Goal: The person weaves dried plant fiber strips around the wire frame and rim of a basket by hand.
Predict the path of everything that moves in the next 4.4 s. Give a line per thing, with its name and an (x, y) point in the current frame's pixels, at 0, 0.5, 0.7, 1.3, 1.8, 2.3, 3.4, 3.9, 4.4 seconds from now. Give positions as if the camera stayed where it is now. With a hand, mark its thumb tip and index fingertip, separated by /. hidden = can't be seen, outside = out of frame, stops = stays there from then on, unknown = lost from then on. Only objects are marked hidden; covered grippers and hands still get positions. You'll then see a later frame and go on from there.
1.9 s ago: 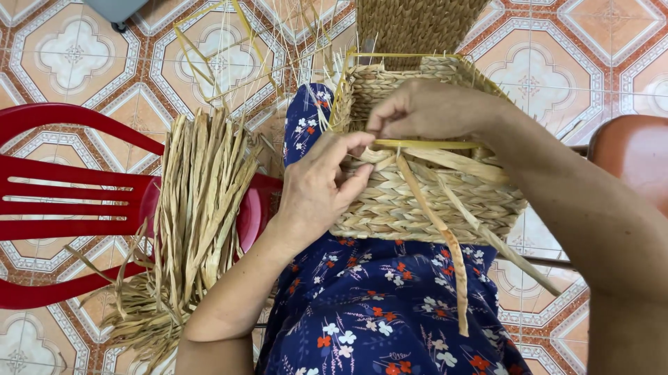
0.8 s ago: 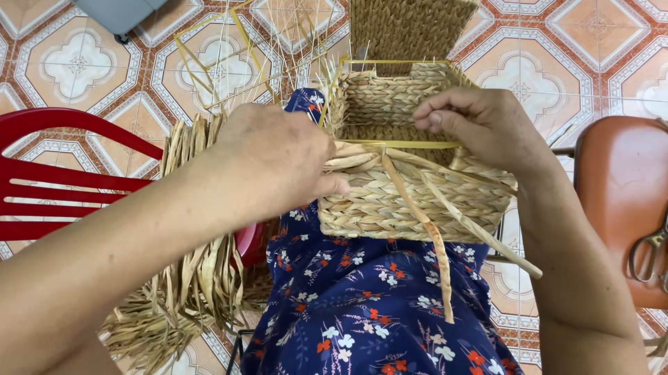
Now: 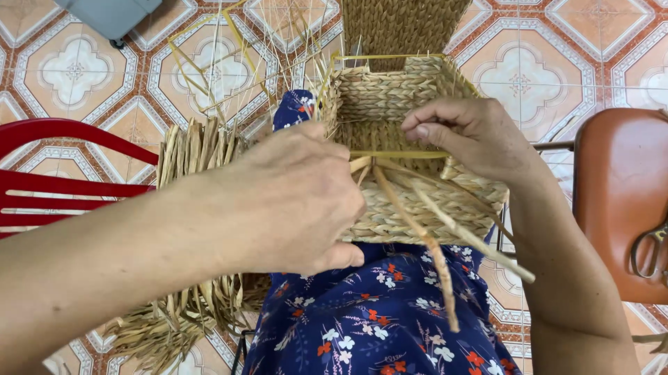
long tapered dried fiber strip: (358, 165) (350, 163) (344, 140) (304, 153) (282, 196) (283, 284) (324, 311) (314, 292) hidden
short pale fiber strip: (464, 234) (464, 234) (464, 234) (464, 234) (464, 234) (464, 234) (275, 182) (308, 173) (326, 175)
left hand: (346, 256)/(293, 223) (322, 235)/(284, 195) (306, 214)/(259, 175) (327, 192)/(259, 163) (228, 241)/(191, 241) (250, 318)/(260, 312) (366, 189)/(364, 169) (314, 171)/(310, 166) (321, 190)/(328, 184)
right hand: (421, 131)/(410, 123) (407, 152)/(398, 128) (412, 157)/(394, 126) (386, 164)/(398, 118) (395, 157)/(399, 111) (421, 168)/(414, 143) (371, 154)/(364, 144) (378, 159)/(382, 155) (366, 190)/(365, 161)

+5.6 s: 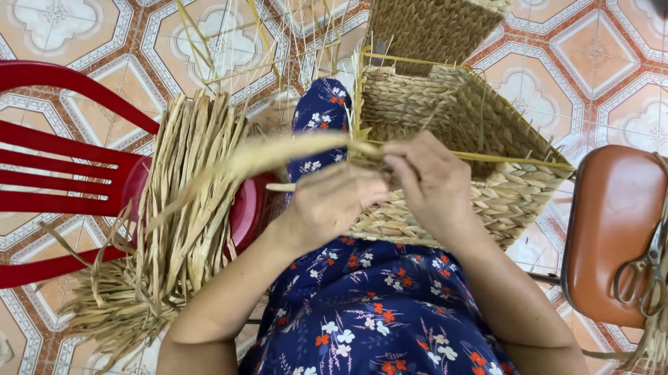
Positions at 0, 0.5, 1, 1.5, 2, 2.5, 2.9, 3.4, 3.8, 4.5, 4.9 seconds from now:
long tapered dried fiber strip: (256, 158) (344, 185) (353, 180) (363, 174) (327, 204) (327, 204) (327, 204) (327, 204) (327, 204) (327, 204) (344, 192)
short orange-tan fiber strip: hidden (322, 205) (330, 159) (339, 105) (380, 136) (371, 160) (366, 167) (348, 159) (324, 156) (344, 167) (308, 161)
short pale fiber strip: (287, 187) (349, 164) (346, 165) (321, 126) (346, 139) hidden hidden hidden (318, 158) (304, 165) (298, 168)
left hand: (378, 187)/(383, 180) (337, 166)/(325, 157) (338, 175)/(336, 155) (357, 191)/(352, 185) (365, 154)/(378, 151) (344, 143)/(349, 145) (341, 155)/(340, 145) (344, 165)/(344, 152) (277, 162)/(272, 159) (332, 172)/(335, 160) (349, 210)/(329, 193)
right hand: (390, 158)/(387, 147) (386, 156)/(397, 151) (364, 179)/(365, 158) (377, 161)/(379, 152) (392, 186)/(381, 153) (489, 178)/(480, 177) (512, 200)/(502, 203) (513, 202)/(498, 206) (502, 200)/(500, 194) (368, 161)/(367, 147) (375, 161)/(368, 148)

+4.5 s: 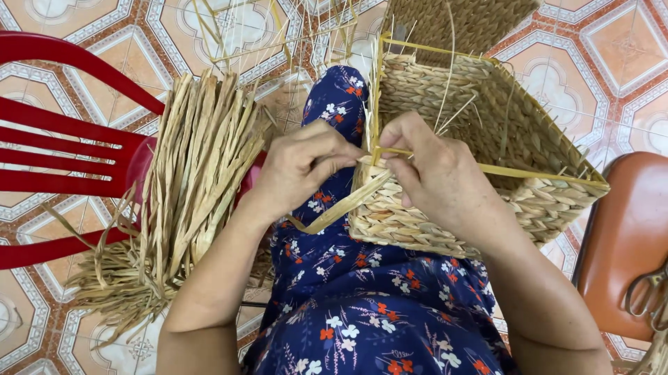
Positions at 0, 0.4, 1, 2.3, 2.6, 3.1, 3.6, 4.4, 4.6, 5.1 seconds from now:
woven basket with yellow wire frame: (472, 156) (473, 155) (483, 157) (396, 143) (400, 145) (387, 146) (387, 146) (393, 143) (387, 143) (398, 143)
long tapered dried fiber strip: (339, 208) (365, 186) (367, 136) (432, 163) (443, 172) (423, 117) (412, 138) (444, 176) (425, 175) (443, 209)
short orange-tan fiber strip: (365, 159) (329, 151) (350, 174) (510, 190) (513, 189) (504, 195) (505, 194) hidden hidden hidden
short pale fiber strip: (326, 156) (318, 159) (349, 160) hidden hidden hidden hidden hidden hidden hidden
left hand: (353, 164)/(357, 151) (368, 205)/(348, 185) (380, 156)/(369, 149) (346, 124)/(324, 92) (461, 229)/(469, 213) (519, 162)/(512, 169) (524, 166)/(521, 149) (527, 158)/(515, 155) (518, 136)/(531, 127) (536, 171)/(540, 159)
right hand: (392, 155)/(393, 140) (401, 155)/(394, 141) (381, 154)/(397, 147) (550, 164)/(550, 151) (549, 165)/(558, 154) (547, 162)/(553, 157) (532, 166)/(531, 156) (529, 165)/(536, 146) (528, 152)/(530, 143) (534, 159)/(530, 148)

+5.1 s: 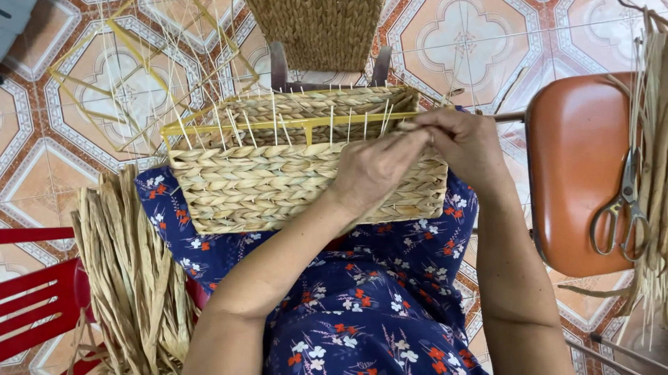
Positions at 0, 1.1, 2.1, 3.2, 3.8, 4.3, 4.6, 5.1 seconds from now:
woven basket with yellow wire frame: (308, 161) (362, 159) (350, 163) (306, 173) stops
long tapered dried fiber strip: (371, 208) (378, 218) (378, 218) (280, 195) (280, 189) (264, 194) (252, 197) (267, 198)
long wide dried fiber strip: hidden hidden outside (376, 213) (410, 165) (177, 179) (279, 109) (377, 238)
left hand: (423, 147)/(422, 134) (131, 245)/(132, 243) outside (414, 151)/(409, 146) (415, 191)/(411, 138) (368, 159)/(369, 153) (388, 158)/(377, 149) (399, 123)/(399, 109)
right hand: (427, 128)/(418, 119) (489, 162)/(485, 156) (491, 156)/(482, 148) (436, 159)/(443, 159) (428, 125)/(435, 122) (400, 155)/(403, 135) (405, 138)/(407, 132) (423, 131)/(423, 127)

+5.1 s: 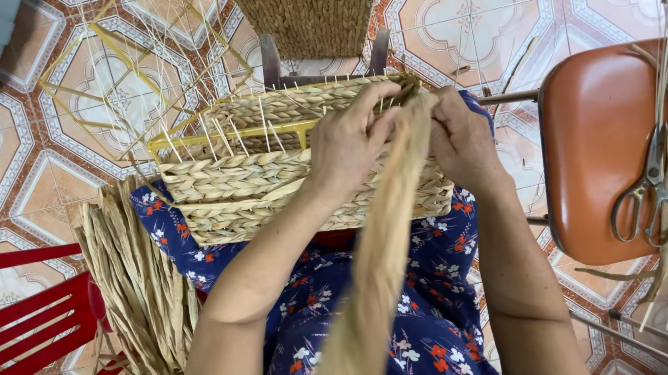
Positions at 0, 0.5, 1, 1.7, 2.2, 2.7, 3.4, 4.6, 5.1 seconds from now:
woven basket with yellow wire frame: (308, 161) (309, 160) (309, 159) (309, 160) (313, 162) (315, 159) stops
long tapered dried fiber strip: (266, 196) (231, 204) (229, 208) (209, 210) (196, 211) (154, 228) hidden (195, 264) (190, 267)
long wide dried fiber strip: (381, 229) (272, 218) (234, 179) (251, 176) (275, 174) (226, 222) (277, 202) (220, 193) (231, 176)
left hand: (397, 109)/(397, 94) (409, 143)/(402, 143) (368, 163)/(356, 128) (385, 171)/(371, 152) (385, 133)/(388, 127) (333, 147)/(321, 149) (271, 187)/(279, 195) (356, 175)/(335, 136) (338, 191)/(318, 175)
right hand: (424, 116)/(423, 112) (414, 119)/(411, 111) (403, 121)/(404, 116) (386, 125)/(389, 117) (403, 124)/(399, 115) (392, 126)/(395, 119) (373, 153)/(368, 130) (373, 126)/(376, 121) (361, 150)/(354, 127)

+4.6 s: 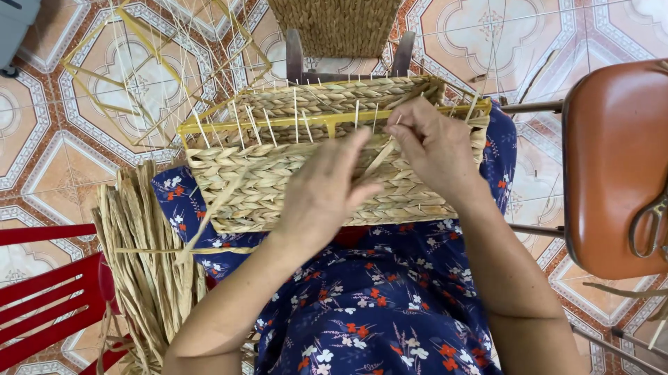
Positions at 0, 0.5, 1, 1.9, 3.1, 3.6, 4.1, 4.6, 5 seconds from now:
long tapered dried fiber strip: (209, 251) (203, 254) (254, 217) (341, 155) (306, 236) (319, 222) (345, 159) (247, 122) (247, 171)
long wide dried fiber strip: (235, 182) (249, 167) (244, 174) (337, 144) (295, 167) (236, 153) (238, 155) (198, 138) (344, 165)
left hand: (373, 174)/(357, 133) (353, 188)/(335, 172) (378, 166)/(356, 153) (321, 150)/(308, 149) (372, 149)/(372, 147) (308, 159)/(313, 139) (321, 179)/(322, 143) (333, 167)/(322, 151) (331, 153)/(322, 134)
right hand: (393, 127)/(396, 121) (380, 150)/(375, 126) (381, 132)/(382, 124) (381, 129)/(377, 122) (379, 126)/(378, 119) (368, 135)/(369, 125) (374, 141)/(369, 126) (356, 134)/(363, 119) (362, 146)/(350, 127)

